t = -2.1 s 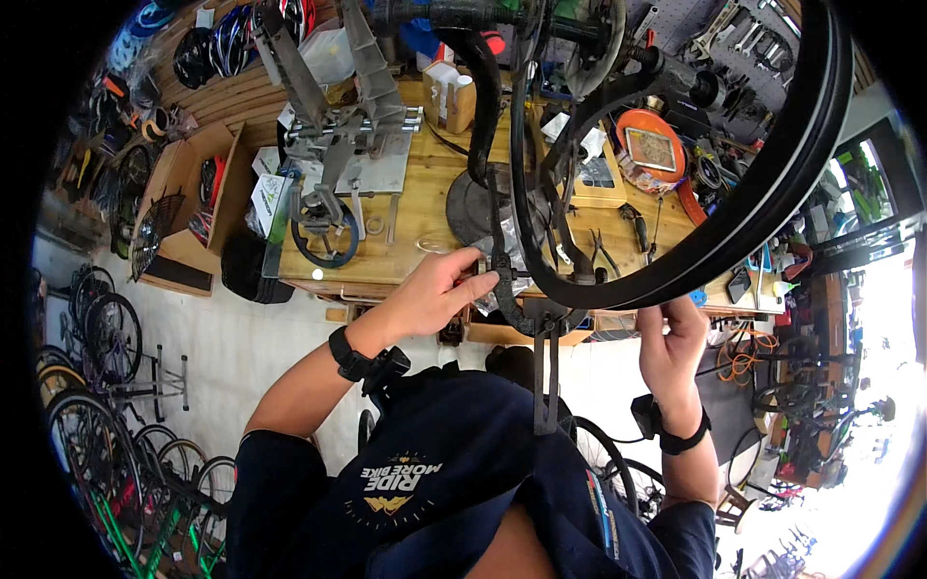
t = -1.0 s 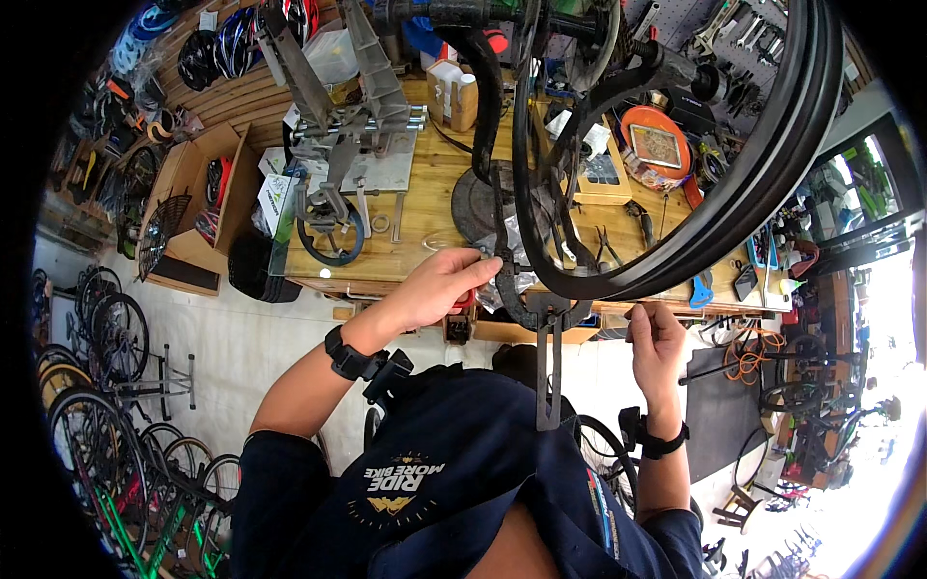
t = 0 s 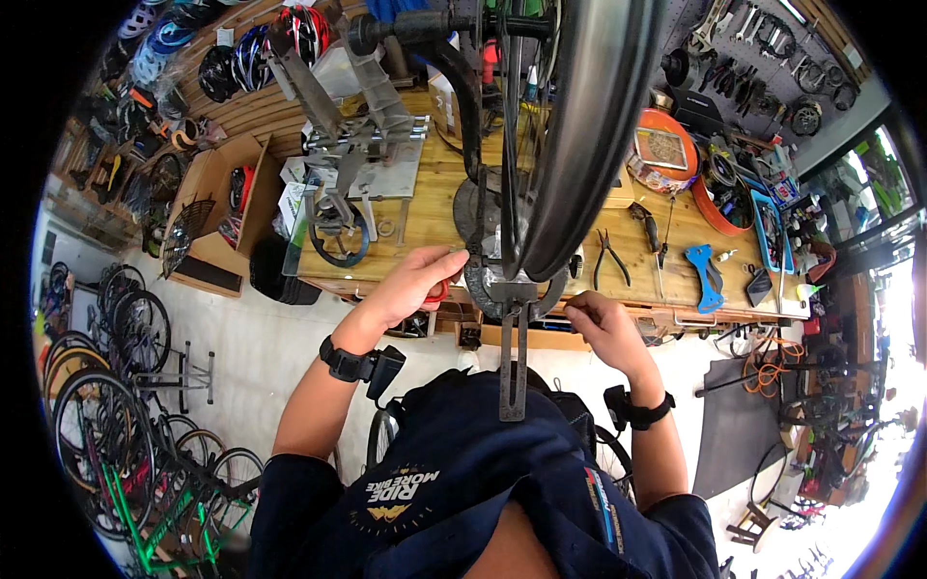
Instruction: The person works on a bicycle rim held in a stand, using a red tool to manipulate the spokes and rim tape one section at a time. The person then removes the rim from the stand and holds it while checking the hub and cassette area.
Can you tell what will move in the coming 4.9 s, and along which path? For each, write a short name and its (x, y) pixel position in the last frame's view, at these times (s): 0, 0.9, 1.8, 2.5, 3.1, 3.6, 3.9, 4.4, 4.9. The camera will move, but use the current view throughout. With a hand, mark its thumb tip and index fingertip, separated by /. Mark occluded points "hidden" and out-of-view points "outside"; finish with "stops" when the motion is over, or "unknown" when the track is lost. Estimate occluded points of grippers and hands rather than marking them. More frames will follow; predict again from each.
black spoked bicycle wheel: (572, 123) (572, 123) (572, 123) (572, 123) (559, 127) (564, 125) (562, 123) (562, 127) (590, 128)
red spoke wrench: (436, 295) (429, 293) (432, 290) (444, 424) (518, 427) (559, 422) (566, 418) (569, 415) (574, 393)
left hand: (461, 250)/(452, 279) (456, 250)/(453, 279) (467, 255)/(453, 281) (439, 435)/(458, 425) (485, 122)/(509, 121) (490, 99)/(523, 141) outside outside (512, 177)/(528, 184)
right hand: (571, 314)/(572, 313) (502, 288)/(491, 280) (490, 266)/(492, 253) (428, 444)/(433, 424) (520, 418)/(503, 402) (566, 413)/(550, 395) (572, 409)/(555, 391) (574, 405)/(557, 387) (581, 385)/(567, 369)

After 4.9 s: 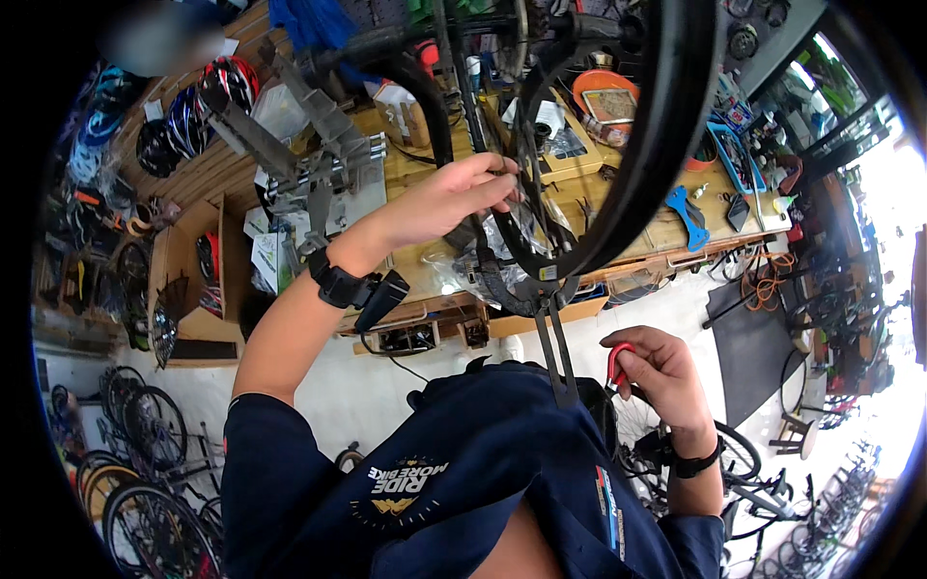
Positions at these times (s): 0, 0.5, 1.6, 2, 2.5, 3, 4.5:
black spoked bicycle wheel: (579, 116) (619, 90) (622, 71) (623, 71) (608, 70) (586, 74) (596, 96)
red spoke wrench: (618, 363) (627, 334) (584, 215) (573, 211) (590, 201) (597, 201) (619, 218)
left hand: (515, 179)/(523, 179) (520, 185)/(504, 170) (526, 141)/(514, 147) (540, 177)/(511, 175) (558, 164)/(521, 183) (561, 6)/(585, 43) outside/(548, 18)
right hand: (623, 354)/(606, 344) (631, 326)/(616, 315) (580, 224)/(579, 208) (574, 215)/(571, 201) (590, 205)/(585, 193) (598, 203)/(592, 192) (622, 223)/(613, 213)

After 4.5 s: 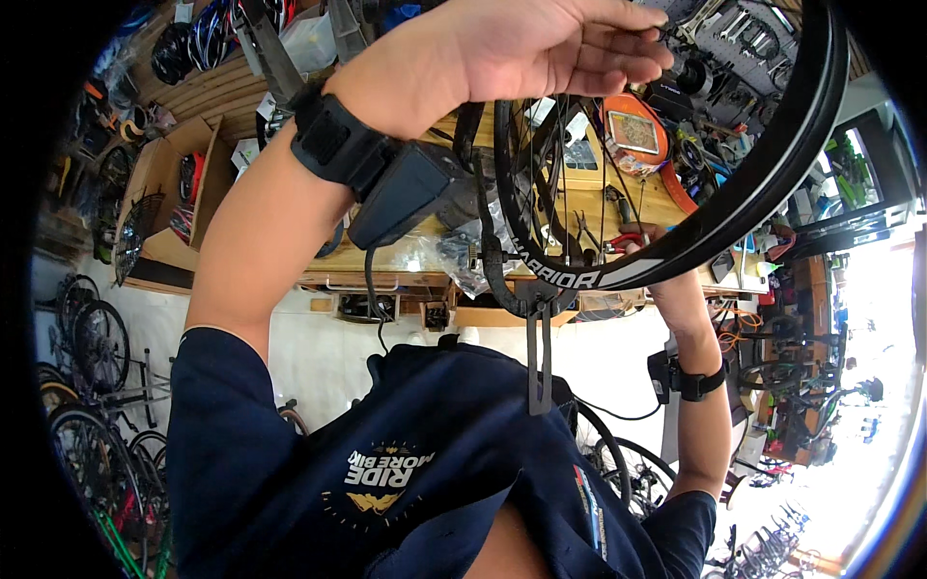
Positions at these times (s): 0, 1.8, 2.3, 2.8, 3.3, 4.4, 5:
black spoked bicycle wheel: (659, 123) (653, 142) (632, 137) (650, 148) (627, 136) (482, 92) (452, 144)
red spoke wrench: (627, 242) (556, 368) (548, 363) (548, 360) (546, 360) (612, 287) (612, 246)
left hand: (640, 7)/(648, 37) (620, 72)/(605, 102) (552, 163)/(536, 167) (636, 16)/(636, 48) (558, 155)/(547, 161) (536, 117)/(537, 148) (550, 138)/(532, 157)
right hand: (630, 248)/(622, 235) (559, 359)/(554, 356) (545, 366)/(544, 360) (545, 363)/(545, 357) (545, 362)/(545, 356) (612, 298)/(607, 275) (616, 251)/(606, 229)

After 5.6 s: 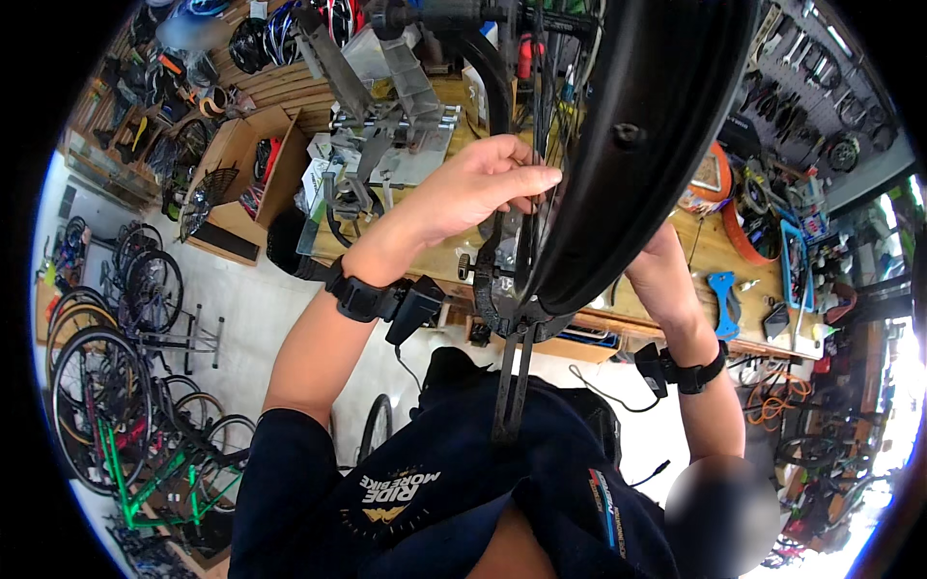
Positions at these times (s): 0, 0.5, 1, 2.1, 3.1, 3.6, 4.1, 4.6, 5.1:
black spoked bicycle wheel: (616, 145) (610, 79) (569, 86) (564, 95) (575, 98) stops
red spoke wrench: (617, 261) (603, 242) (618, 230) (583, 236) (564, 243) (558, 243) (558, 240) (552, 228) (553, 228)
left hand: (554, 172)/(547, 176) (580, 163)/(560, 188) (604, 119)/(583, 184) (600, 114)/(581, 184) (583, 155)/(563, 185) (583, 156)/(560, 186) (585, 156)/(560, 184) (584, 156)/(561, 186) (584, 149)/(562, 182)
right hand: (599, 232)/(591, 214) (610, 226)/(600, 213) (630, 217)/(618, 206) (586, 229)/(583, 218) (567, 238)/(566, 224) (566, 230)/(562, 220) (566, 225)/(563, 220) (536, 231)/(546, 222) (535, 240)/(543, 230)

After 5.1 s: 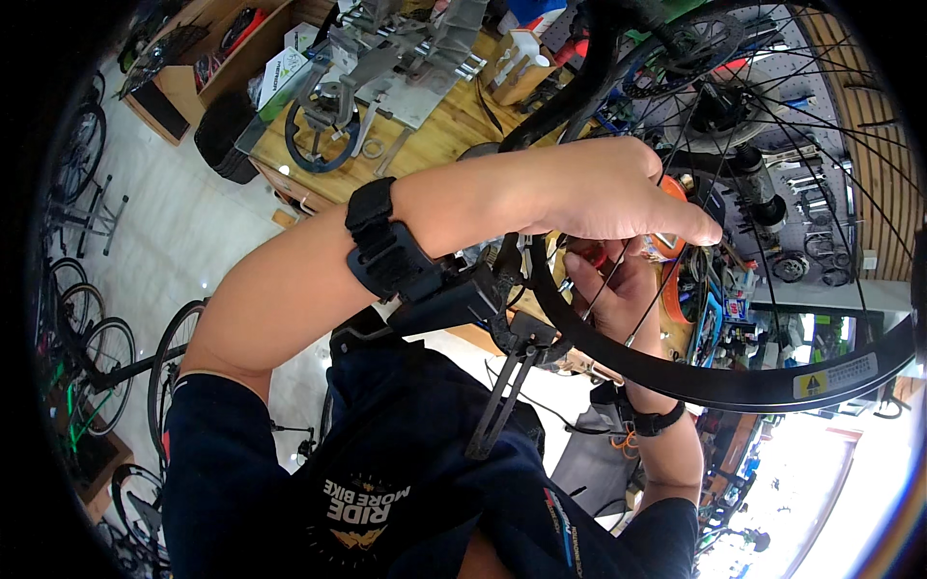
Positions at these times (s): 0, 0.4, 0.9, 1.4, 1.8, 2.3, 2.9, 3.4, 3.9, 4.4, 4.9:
black spoked bicycle wheel: (727, 185) (733, 188) (737, 191) (731, 190) (738, 191) (759, 190) (742, 177) (734, 175) (736, 176) (750, 187) (735, 183)
red spoke wrench: (588, 255) (586, 260) (581, 254) (572, 254) (579, 262) (609, 282) (573, 258) (612, 245) (615, 250) (610, 254) (602, 260)
left hand: (722, 244)/(651, 235) (712, 241)/(640, 237) (714, 244)/(640, 239) (697, 240)/(633, 233) (721, 235)/(650, 237) (786, 218)/(714, 234) (671, 232)/(626, 231) (641, 227)/(607, 200) (648, 210)/(615, 214) (816, 226)/(774, 255) (642, 252)/(623, 243)
right hand: (568, 260)/(572, 249) (562, 268)/(571, 251) (580, 244)/(571, 261) (567, 257)/(565, 243) (580, 268)/(574, 211) (609, 290)/(602, 255) (577, 245)/(576, 238) (621, 223)/(609, 227) (629, 246)/(618, 237) (623, 249)/(612, 236) (620, 251)/(611, 240)

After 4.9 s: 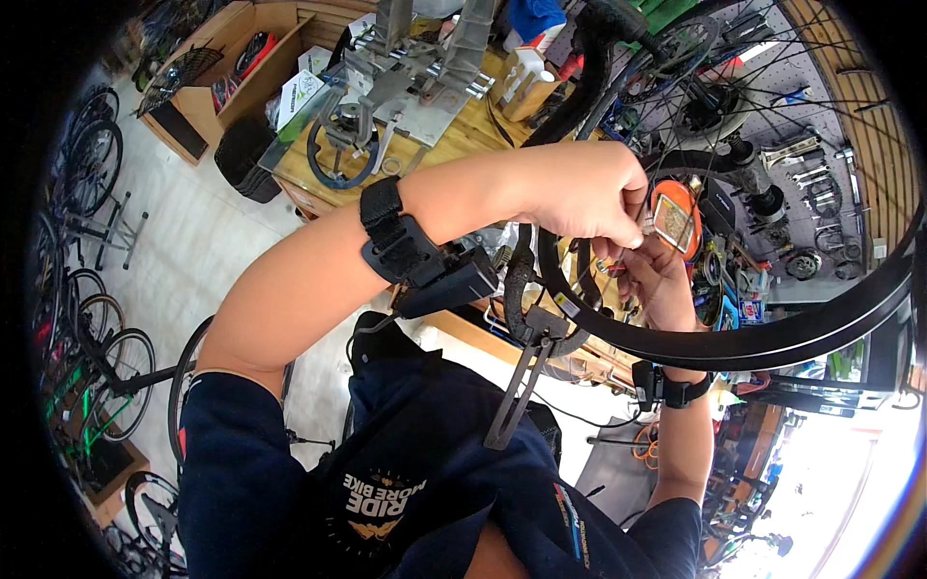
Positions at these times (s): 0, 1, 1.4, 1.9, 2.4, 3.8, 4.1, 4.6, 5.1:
black spoked bicycle wheel: (721, 171) (718, 171) (722, 171) (728, 174) (730, 178) (723, 187) (728, 187) (689, 173) (572, 84)
red spoke wrench: (610, 259) (585, 264) (587, 264) (593, 263) (578, 251) hidden (572, 261) (560, 253) (563, 236)
left hand: (641, 242)/(624, 236) (638, 226)/(600, 184) (645, 223)/(606, 205) (643, 225)/(605, 208) (643, 229)/(602, 182) (639, 230)/(597, 173) (631, 219)/(598, 181) (585, 250)/(555, 245) (583, 253)/(539, 243)
right hand: (626, 249)/(617, 240) (599, 250)/(592, 246) (581, 239)/(590, 245) (578, 245)/(582, 258) (568, 233)/(582, 247) (569, 236)/(574, 234) (571, 226)/(570, 228) (594, 252)/(593, 243) (616, 301)/(615, 299)

